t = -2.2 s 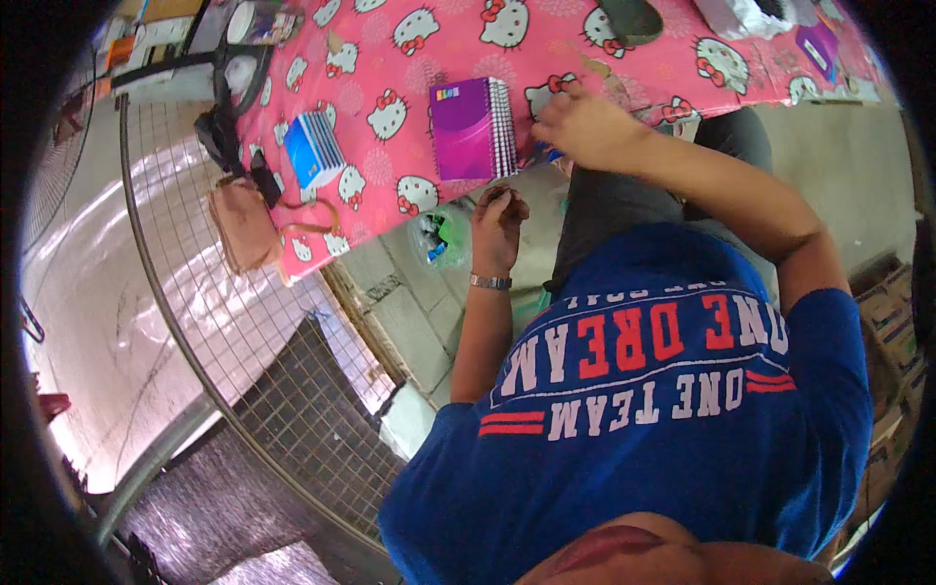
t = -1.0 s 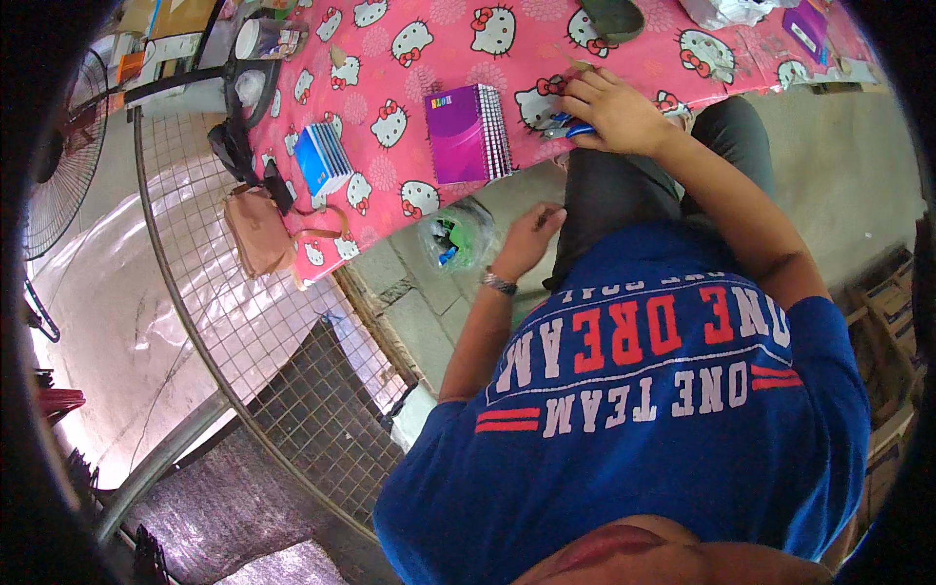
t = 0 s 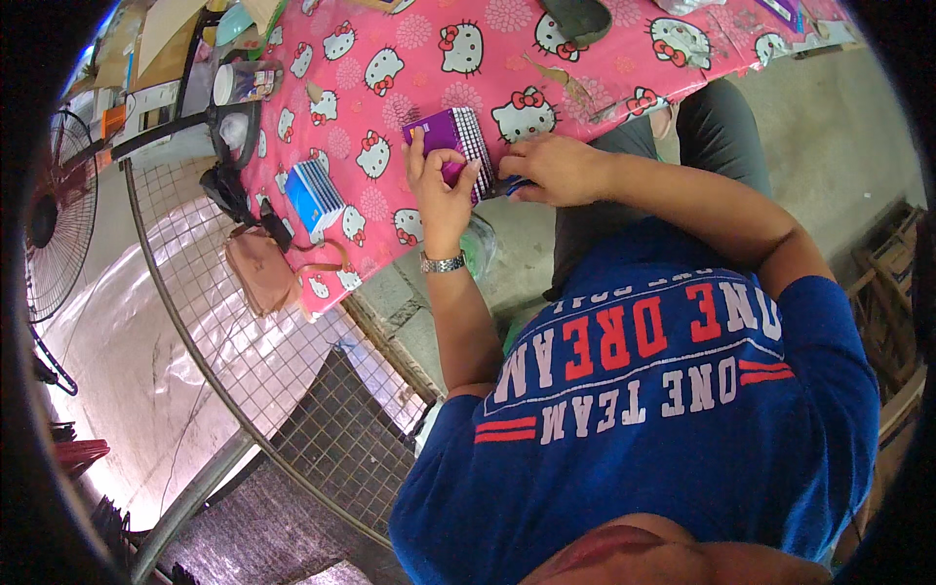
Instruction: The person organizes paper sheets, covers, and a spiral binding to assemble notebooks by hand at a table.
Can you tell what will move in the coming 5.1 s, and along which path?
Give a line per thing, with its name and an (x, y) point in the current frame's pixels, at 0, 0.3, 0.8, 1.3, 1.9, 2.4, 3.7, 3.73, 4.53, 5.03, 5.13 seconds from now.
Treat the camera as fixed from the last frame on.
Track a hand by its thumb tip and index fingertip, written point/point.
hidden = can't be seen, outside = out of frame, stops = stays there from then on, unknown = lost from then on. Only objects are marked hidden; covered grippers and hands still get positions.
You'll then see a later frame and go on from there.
blue-handled cutting pliers: (509, 186) (508, 184) (516, 182) (511, 181) (514, 176) (503, 181) (514, 171) (514, 171) (508, 181) (498, 181) (521, 148)
left hand: (478, 164)/(459, 160) (481, 164)/(458, 158) (478, 170)/(457, 158) (478, 169)/(456, 159) (483, 170)/(455, 156) (484, 170)/(457, 154) (487, 171)/(455, 150) (487, 171)/(455, 150) (490, 172)/(456, 149) (480, 163)/(447, 147) (446, 161)/(421, 152)
right hand: (518, 197)/(503, 174) (515, 205)/(513, 192) (527, 200)/(508, 172) (526, 195)/(509, 170) (531, 193)/(512, 168) (517, 190)/(520, 183) (526, 187)/(507, 162) (528, 188)/(508, 164) (528, 191)/(509, 168) (525, 187)/(527, 170) (540, 164)/(529, 144)

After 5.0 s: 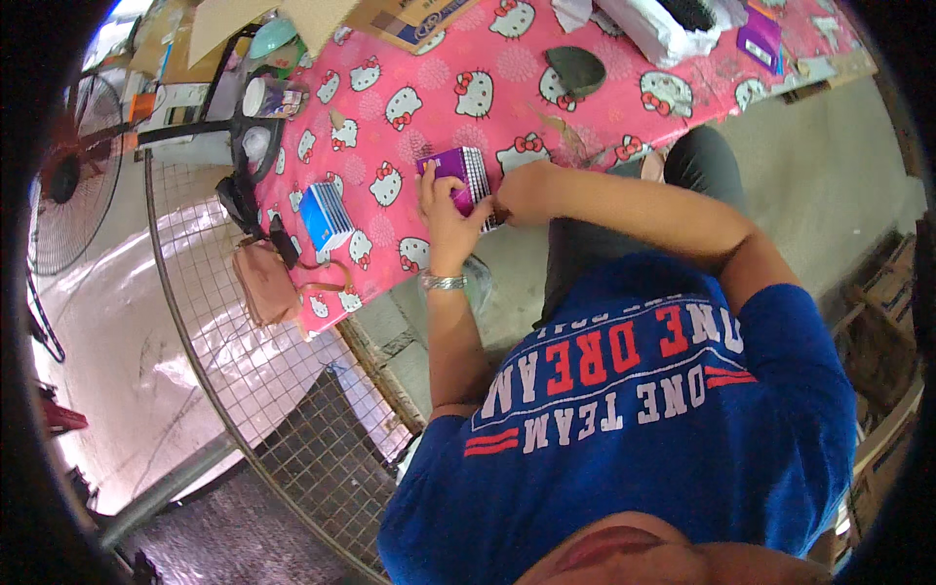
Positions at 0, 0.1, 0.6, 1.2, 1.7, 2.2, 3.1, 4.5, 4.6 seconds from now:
stack of purple spiral notebooks: (458, 181) (458, 181) (472, 192) (562, 196) (522, 204) (550, 165) (558, 229) (460, 187) (458, 187)
blue-handled cutting pliers: (497, 218) (520, 189) (576, 106) (576, 106) (576, 106) (576, 106) hidden (566, 128) (565, 130)
left hand: (482, 200)/(454, 183) (452, 196)/(430, 186) (461, 205)/(464, 193) (465, 205)/(466, 192) (478, 219)/(498, 207) (514, 200)/(526, 184) (498, 222)/(576, 189) (499, 197)/(428, 169) (492, 194)/(427, 171)
right hand: (522, 225)/(524, 210) (537, 204)/(528, 186) (500, 205)/(506, 185) (576, 172)/(565, 156) (503, 165)/(496, 162) (546, 181)/(555, 128) (557, 142)/(507, 104) (562, 153)/(568, 102) (562, 157)/(569, 108)

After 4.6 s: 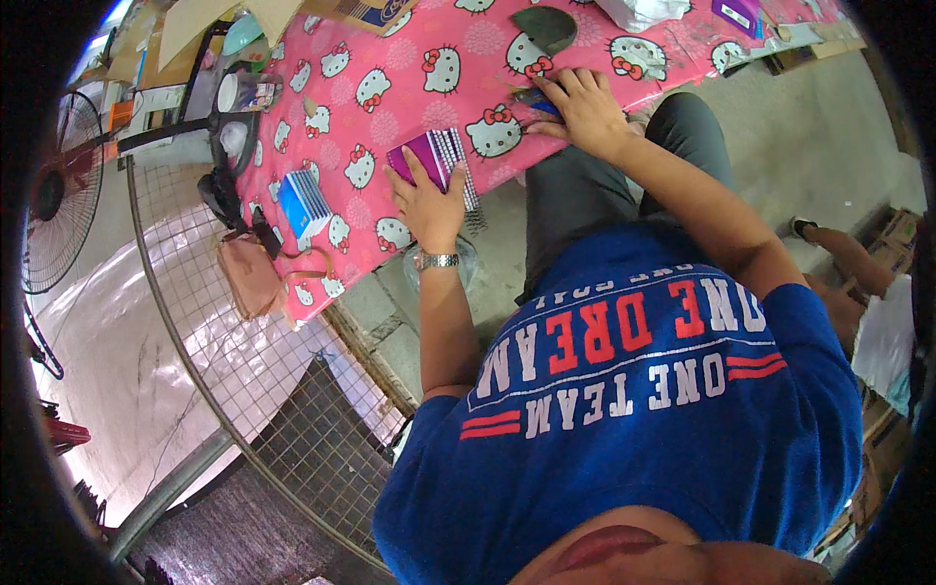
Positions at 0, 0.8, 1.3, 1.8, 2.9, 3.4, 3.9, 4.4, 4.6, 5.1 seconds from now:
blue-handled cutting pliers: (537, 101) (484, 194) (481, 198) (492, 186) (490, 197) (489, 195) (488, 189) (508, 176) (528, 148) (535, 141)
left hand: (466, 169)/(400, 150) (471, 218)/(464, 219) (470, 220)/(464, 219) (462, 226)/(464, 223) (480, 223)/(476, 218) (486, 218)/(477, 216) (483, 220)/(477, 216) (484, 223)/(484, 218) (439, 275)/(440, 266) (485, 271)/(489, 267)
right hand: (535, 127)/(539, 79) (493, 177)/(479, 170) (487, 184)/(479, 175) (500, 178)/(494, 167) (507, 180)/(502, 172) (498, 178)/(491, 170) (504, 173)/(496, 165) (527, 168)/(514, 156) (544, 151)/(518, 127) (542, 149)/(521, 119)

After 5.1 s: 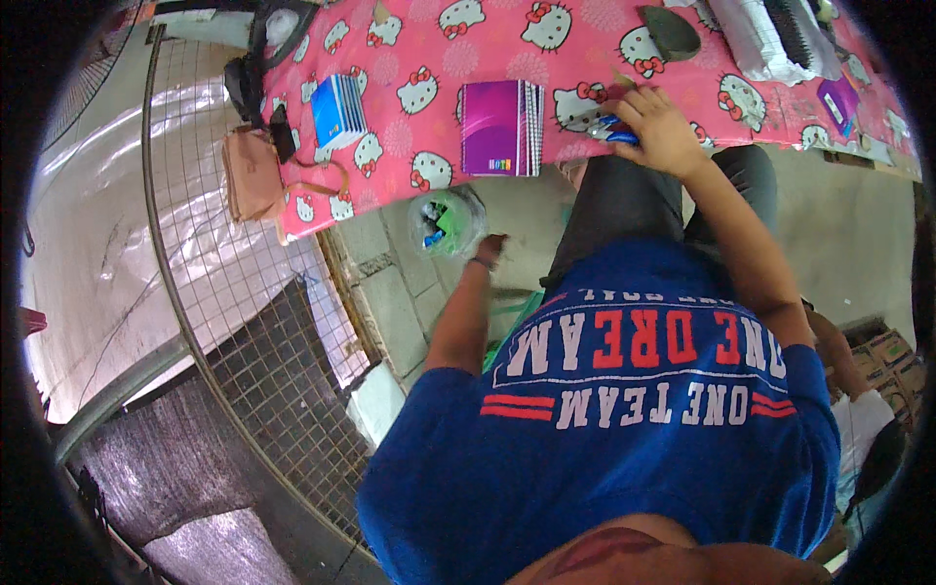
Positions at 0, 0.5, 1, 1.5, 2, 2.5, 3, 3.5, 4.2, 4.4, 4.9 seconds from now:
blue-handled cutting pliers: (613, 132) (579, 172) (566, 171) (563, 163) (562, 162) (562, 163) (556, 164) (561, 164) (559, 164) (556, 167) (548, 165)
left hand: (497, 238)/(501, 234) (528, 129)/(507, 122) (526, 133)/(497, 110) (532, 141)/(496, 104) (527, 144)/(497, 107) (528, 148)/(494, 103) (527, 147)/(495, 103) (532, 152)/(493, 89) stops
right hand: (619, 142)/(611, 106) (585, 187)/(575, 149) (569, 191)/(556, 156) (564, 189)/(561, 163) (562, 183)/(563, 163) (571, 184)/(554, 150) (565, 180)/(557, 153) (573, 183)/(554, 150) (571, 179)/(558, 149) (570, 184)/(554, 152) (561, 173)/(556, 159)

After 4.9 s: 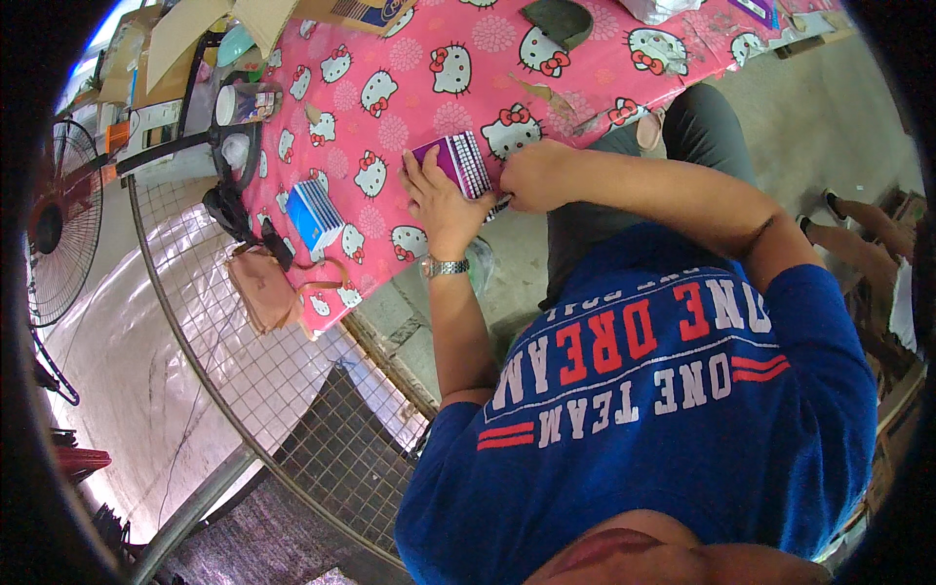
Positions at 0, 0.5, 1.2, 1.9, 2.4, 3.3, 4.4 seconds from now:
stack of purple spiral notebooks: (453, 168) (453, 168) (453, 168) (420, 187) (431, 168) (295, 169) (275, 177)
blue-handled cutting pliers: (500, 202) (508, 200) (543, 98) (566, 79) stops
left hand: (487, 196)/(429, 148) (489, 196)/(430, 148) (408, 186)/(383, 177) (432, 215)/(397, 187) (446, 192)/(409, 170) (288, 163)/(301, 166) (162, 105)/(158, 101)
right hand: (519, 202)/(511, 190) (532, 206)/(510, 183) (547, 120)/(532, 92) (452, 195)/(434, 156) (450, 192)/(424, 144) (444, 197)/(404, 165) (521, 155)/(500, 134)

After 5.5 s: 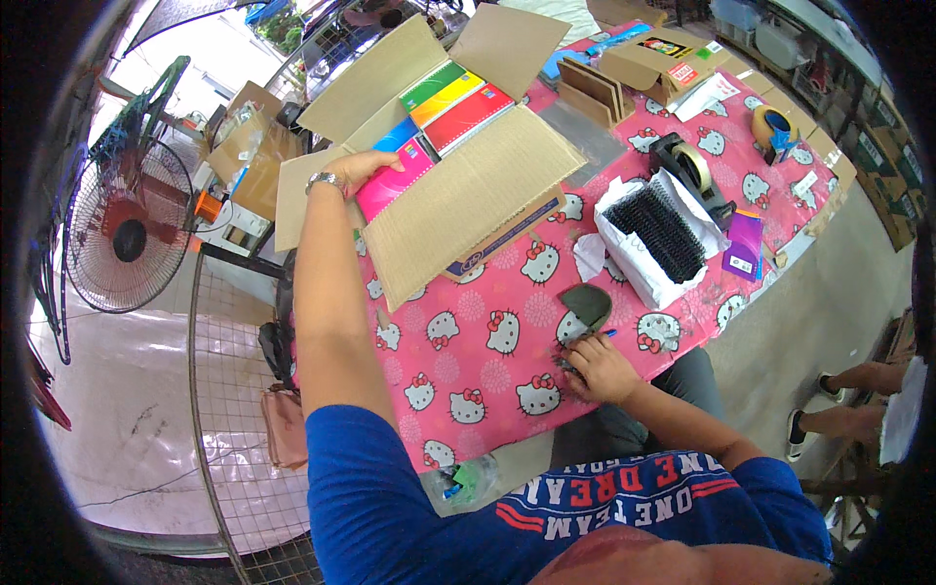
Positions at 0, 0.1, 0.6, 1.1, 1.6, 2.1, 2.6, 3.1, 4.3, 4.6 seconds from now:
stack of unbound pink-covered notebooks: (392, 181) (391, 178) (393, 176) (384, 175) (348, 147) (371, 367) (484, 395) (479, 393) (511, 407) (514, 402)
loose white punched paper sheet: hidden hidden hidden hidden (406, 179) (406, 179) (415, 177) (367, 146) (553, 391) (565, 391)
left hand: (403, 168)/(408, 168) (398, 166)/(403, 167) (402, 166)/(404, 166) (400, 159)/(401, 161) (327, 121)/(348, 129) (339, 360)/(357, 335) (450, 393)/(485, 378) (445, 390)/(479, 373) (465, 406)/(492, 372) (471, 403)/(495, 373)
right hand: (570, 375)/(572, 359) (571, 375)/(571, 360) (572, 376)/(571, 359) (573, 377)/(571, 360) (574, 378)/(567, 358) (478, 257)/(484, 251) (431, 170)/(441, 149) (373, 122)/(373, 97) (525, 318)/(523, 326) (589, 411)/(568, 376)

